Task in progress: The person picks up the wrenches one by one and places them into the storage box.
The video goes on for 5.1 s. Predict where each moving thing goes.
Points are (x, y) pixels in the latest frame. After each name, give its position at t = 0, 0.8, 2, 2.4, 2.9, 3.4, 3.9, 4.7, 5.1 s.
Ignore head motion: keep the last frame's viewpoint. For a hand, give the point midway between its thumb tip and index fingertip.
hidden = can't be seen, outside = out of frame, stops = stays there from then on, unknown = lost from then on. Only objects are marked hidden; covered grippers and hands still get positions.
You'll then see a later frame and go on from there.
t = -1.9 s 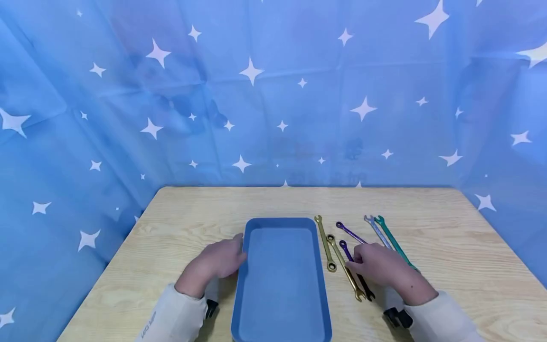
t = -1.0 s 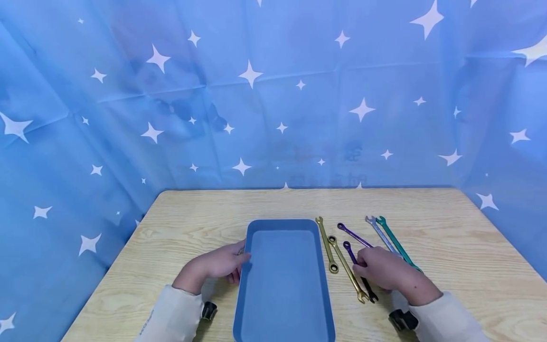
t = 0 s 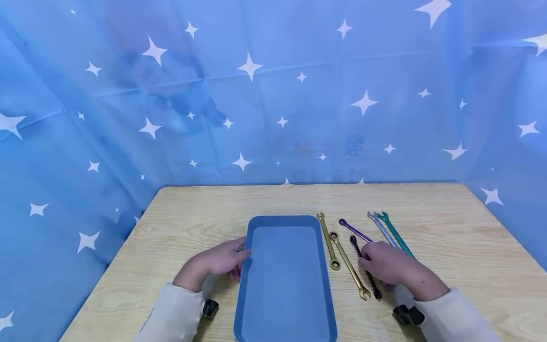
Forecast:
purple wrench: (365, 268) (352, 249) (312, 260) (292, 261) (278, 263) (273, 273) stops
left hand: (260, 249) (258, 239) stops
right hand: (369, 267) (359, 249) (317, 262) (294, 261) (279, 264) (276, 266) (276, 273) (276, 281) (275, 271)

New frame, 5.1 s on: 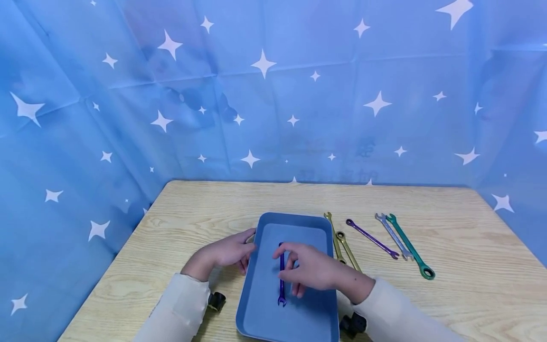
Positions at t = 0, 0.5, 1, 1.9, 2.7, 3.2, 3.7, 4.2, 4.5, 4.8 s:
right hand: (282, 268) (320, 245) (346, 237) (360, 262) stops

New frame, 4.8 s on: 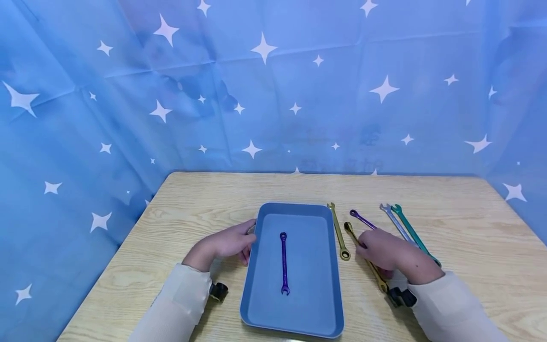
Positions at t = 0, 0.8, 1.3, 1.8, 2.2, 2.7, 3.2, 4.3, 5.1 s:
gold wrench: (366, 256) (361, 239) (352, 232) (345, 230) (337, 231) (331, 233) (316, 244) (302, 257) (303, 261)
right hand: (367, 255) (368, 237) (361, 231) (351, 233) (337, 219) (333, 220) (316, 233) (304, 248) (306, 252)

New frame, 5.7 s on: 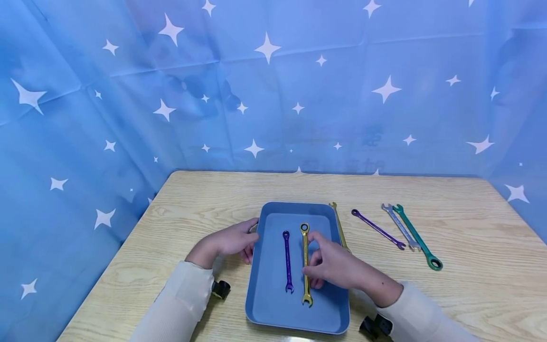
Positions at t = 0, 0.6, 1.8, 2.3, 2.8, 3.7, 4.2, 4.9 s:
gold wrench: (306, 265) (305, 271) (307, 276) (307, 277) (306, 277) (301, 276) stops
right hand: (308, 256) (307, 264) (306, 264) (308, 270) (311, 277) (316, 253) (330, 235) (349, 224)

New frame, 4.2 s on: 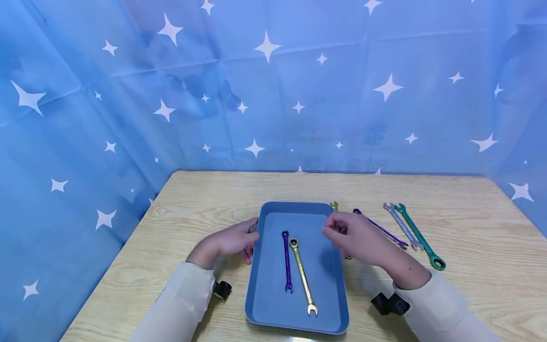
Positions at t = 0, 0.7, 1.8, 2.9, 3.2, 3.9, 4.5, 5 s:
gold wrench: (341, 229) (341, 229) (341, 229) (346, 233) (345, 234) (349, 238) (353, 238) (351, 232)
right hand: (331, 235) (351, 224) (349, 237) (360, 247) (357, 246) (359, 249) (362, 249) (360, 244)

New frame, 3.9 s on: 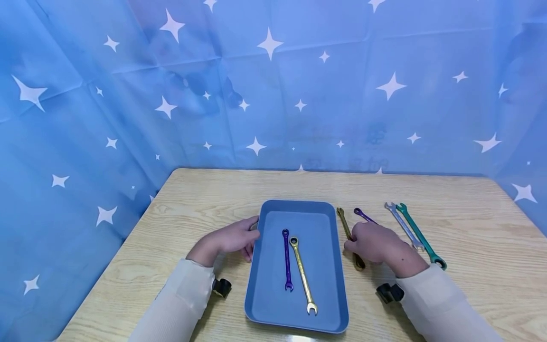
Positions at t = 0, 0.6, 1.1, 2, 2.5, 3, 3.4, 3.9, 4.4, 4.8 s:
gold wrench: (350, 237) (354, 238) (352, 231) (347, 218) (340, 214) (333, 217) (331, 216) (333, 215) (332, 223) (327, 229)
right hand: (360, 249) (363, 248) (361, 243) (361, 230) (348, 229) (340, 231) (340, 233) (337, 219) (338, 228) (332, 234)

